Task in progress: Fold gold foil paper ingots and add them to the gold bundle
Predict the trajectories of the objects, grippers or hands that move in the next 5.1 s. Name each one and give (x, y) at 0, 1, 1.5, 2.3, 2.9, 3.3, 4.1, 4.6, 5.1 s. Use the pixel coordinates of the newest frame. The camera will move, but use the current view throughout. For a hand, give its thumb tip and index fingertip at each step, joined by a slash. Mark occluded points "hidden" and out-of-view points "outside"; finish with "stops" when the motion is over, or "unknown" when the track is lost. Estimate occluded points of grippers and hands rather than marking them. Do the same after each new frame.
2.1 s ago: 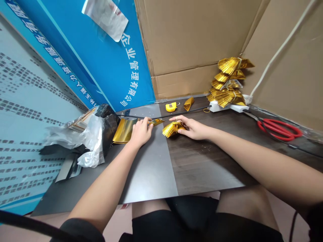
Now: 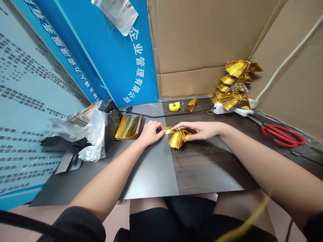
banded bundle of gold foil ingots: (180, 137) (180, 138) (179, 138) (179, 139) (179, 140) (180, 136) (180, 127) (179, 127) (177, 129)
left hand: (165, 131)/(162, 133) (164, 132)/(161, 131) (160, 130)/(158, 130) (159, 128)/(157, 131) (170, 132)/(165, 132) (164, 127)/(163, 128) (169, 135)/(169, 132) (170, 131)/(166, 132) (171, 132)/(169, 131)
right hand: (184, 140)/(171, 131) (185, 140)/(171, 131) (184, 141)/(170, 130) (184, 141)/(170, 131) (185, 142)/(171, 132) (186, 138)/(172, 125) (182, 130)/(172, 121) (181, 130)/(172, 123) (179, 133)/(168, 125)

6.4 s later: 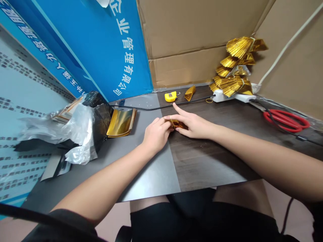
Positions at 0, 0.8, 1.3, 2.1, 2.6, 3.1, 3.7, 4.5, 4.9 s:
left hand: (171, 127)/(170, 126) (170, 128)/(170, 127) (168, 128)/(165, 129) (168, 129)/(164, 128) (169, 129)/(166, 129) (170, 130)/(166, 131) (174, 132)/(169, 119) (176, 133)/(165, 114) (178, 133)/(165, 115)
right hand: (177, 128)/(165, 118) (175, 128)/(163, 118) (174, 129)/(164, 120) (175, 130)/(173, 124) (173, 132)/(169, 116) (175, 131)/(165, 117) (174, 135)/(169, 111) (175, 133)/(175, 111) (175, 132)/(175, 113)

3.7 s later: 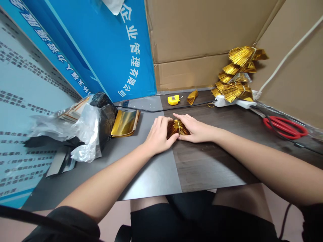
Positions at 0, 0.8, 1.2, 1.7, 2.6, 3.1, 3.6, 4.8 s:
banded bundle of gold foil ingots: (178, 128) (178, 128) (178, 127) (194, 112) (200, 112) (200, 112) (199, 112) (208, 112)
gold foil sheet with white back: hidden hidden hidden (122, 122) (129, 117) (127, 124) (126, 115) (174, 122)
left hand: (176, 134)/(172, 121) (178, 135)/(168, 116) (180, 136)/(168, 117) (144, 122)/(135, 117) (132, 124)/(129, 123) (129, 117)/(128, 119) (124, 110)/(123, 111) (165, 123)/(163, 113)
right hand: (176, 137)/(172, 114) (177, 135)/(177, 114) (177, 134)/(178, 116) (197, 115)/(199, 109) (206, 115)/(198, 102) (206, 115)/(197, 103) (205, 117)/(196, 103) (184, 115)/(186, 111)

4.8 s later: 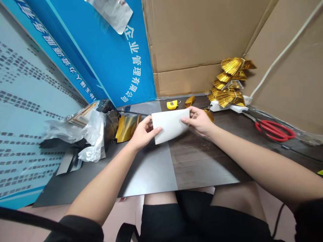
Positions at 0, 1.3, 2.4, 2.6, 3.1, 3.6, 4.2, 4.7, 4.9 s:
gold foil sheet with white back: (171, 126) (170, 143) (166, 140) (166, 140) (166, 140) (166, 141) (168, 141) (171, 144) (170, 145)
left hand: (163, 127)/(161, 118) (168, 147)/(167, 143) (165, 154)/(168, 148) (165, 154)/(167, 148) (165, 154)/(167, 148) (163, 152)/(165, 148) (166, 157)/(167, 146) (167, 168)/(172, 157) (164, 157)/(169, 154)
right hand: (179, 120)/(182, 116) (175, 142)/(176, 144) (172, 143)/(171, 143) (173, 143)/(170, 142) (172, 142)/(171, 142) (172, 142)/(172, 143) (171, 142)/(170, 143) (173, 145)/(171, 149) (172, 147)/(169, 149)

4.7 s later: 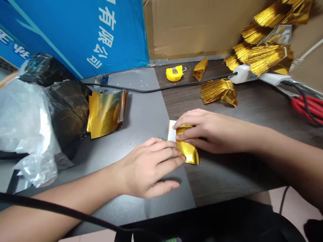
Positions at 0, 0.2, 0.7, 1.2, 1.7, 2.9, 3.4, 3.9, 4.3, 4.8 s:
gold foil sheet with white back: (184, 143) (183, 144) (180, 148) (180, 147) (180, 147) (178, 146) (177, 146) (173, 145) (180, 145) (178, 145)
left hand: (181, 184)/(185, 161) (174, 165)/(180, 157) (172, 161)/(176, 154) (168, 164)/(177, 164) (168, 165)/(177, 165) (167, 166)/(176, 165) (167, 166)/(173, 167) (167, 166)/(172, 167) (165, 166)/(175, 165) (166, 166)/(174, 165)
right hand: (185, 141)/(179, 145) (184, 146)/(177, 147) (182, 149)/(174, 147) (181, 148)/(174, 146) (182, 148)/(174, 145) (182, 148)/(169, 131) (189, 169)/(175, 140) (174, 153)/(165, 128) (192, 148)/(183, 126) (211, 180)/(191, 159)

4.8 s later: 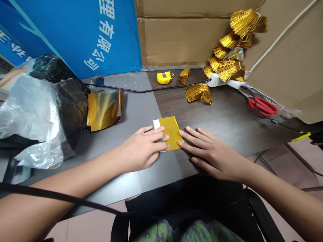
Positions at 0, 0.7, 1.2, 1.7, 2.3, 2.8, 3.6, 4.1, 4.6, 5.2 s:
gold foil sheet with white back: (168, 133) (169, 134) (167, 135) (171, 136) (170, 137) (170, 137) (170, 141) (170, 142) (172, 144) (172, 145)
left hand: (159, 149)/(165, 150) (159, 149)/(166, 150) (154, 146)/(157, 147) (163, 147)/(162, 140) (159, 143)/(159, 140) (155, 147)/(159, 145) (156, 149)/(164, 149) (148, 145)/(165, 147) (155, 152)/(166, 153) (153, 155)/(166, 160)
right hand: (194, 158)/(178, 144) (174, 134)/(167, 117) (180, 148)/(171, 130) (179, 159)/(172, 145) (177, 144)/(177, 123) (179, 144)/(180, 140) (184, 153)/(181, 146) (167, 165)/(166, 142) (170, 160)/(167, 144) (162, 176)/(166, 145)

